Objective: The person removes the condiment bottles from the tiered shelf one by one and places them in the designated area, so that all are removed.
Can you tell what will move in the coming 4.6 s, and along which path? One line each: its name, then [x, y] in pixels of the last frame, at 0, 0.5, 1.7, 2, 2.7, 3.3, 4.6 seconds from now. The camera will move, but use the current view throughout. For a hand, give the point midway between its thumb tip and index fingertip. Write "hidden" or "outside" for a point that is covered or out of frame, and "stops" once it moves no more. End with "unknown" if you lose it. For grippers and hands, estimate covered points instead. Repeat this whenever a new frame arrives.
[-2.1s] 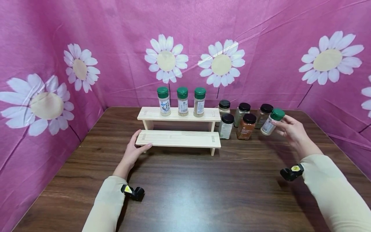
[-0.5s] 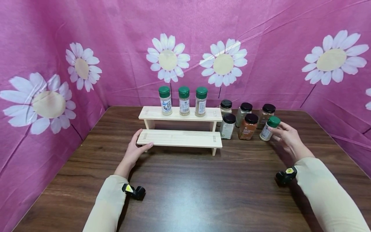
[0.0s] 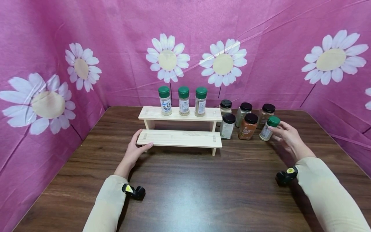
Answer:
right hand: [277, 125] [281, 121] [284, 100] [277, 97] [252, 92] [231, 93] [204, 95]

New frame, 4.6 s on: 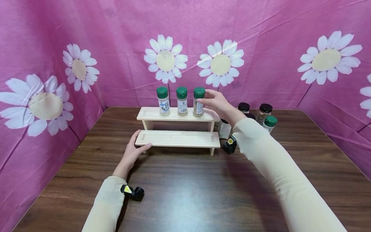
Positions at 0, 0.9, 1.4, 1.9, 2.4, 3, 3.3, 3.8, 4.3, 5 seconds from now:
green-capped spice bottle with brown powder: [198, 102] [198, 102] [199, 103] [204, 107] [213, 116] [227, 126] [233, 129] [232, 135] [228, 139] [228, 141]
right hand: [202, 95] [200, 96] [200, 97] [207, 102] [216, 110] [234, 122] [239, 126] [237, 131] [234, 135] [232, 138]

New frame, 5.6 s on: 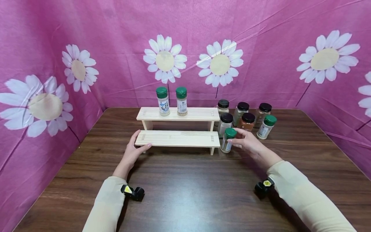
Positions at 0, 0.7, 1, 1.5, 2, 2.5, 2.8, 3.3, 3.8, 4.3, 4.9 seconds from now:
green-capped spice bottle with barcode label: [181, 102] [181, 102] [181, 102] [181, 102] [181, 102] [181, 102] [181, 102] [182, 101] [182, 101] [182, 103] [197, 100]
right hand: [232, 136] [234, 121] [232, 112] [218, 97] [203, 90] [193, 90] [188, 92] [184, 92] [183, 92] [185, 92] [200, 90]

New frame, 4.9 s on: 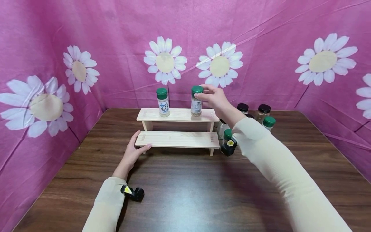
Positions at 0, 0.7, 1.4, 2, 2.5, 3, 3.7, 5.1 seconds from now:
green-capped spice bottle with barcode label: [197, 101] [215, 100] [231, 102] [250, 110] [254, 124] [253, 134] [251, 141] [249, 143]
right hand: [200, 91] [218, 90] [239, 91] [259, 101] [264, 116] [262, 127] [261, 134] [260, 130]

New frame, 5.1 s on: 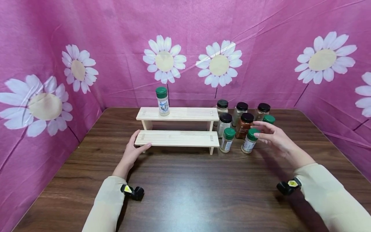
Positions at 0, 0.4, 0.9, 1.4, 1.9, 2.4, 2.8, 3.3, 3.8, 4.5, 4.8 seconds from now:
right hand: [259, 129] [260, 119] [252, 102] [237, 91] [222, 87] [205, 86] [192, 89] [176, 90] [167, 93] [165, 95] [163, 96]

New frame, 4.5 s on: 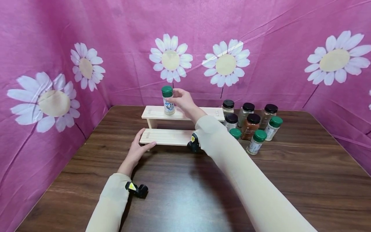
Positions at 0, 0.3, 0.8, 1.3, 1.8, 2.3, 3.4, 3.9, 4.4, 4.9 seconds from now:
green-capped spice bottle with blue and white label: [169, 101] [169, 101] [169, 101] [173, 97] [184, 93] [199, 93] [236, 104] [256, 110] [275, 113] [289, 122]
right hand: [170, 94] [169, 95] [169, 95] [173, 92] [186, 87] [202, 88] [240, 97] [262, 104] [283, 109] [299, 119]

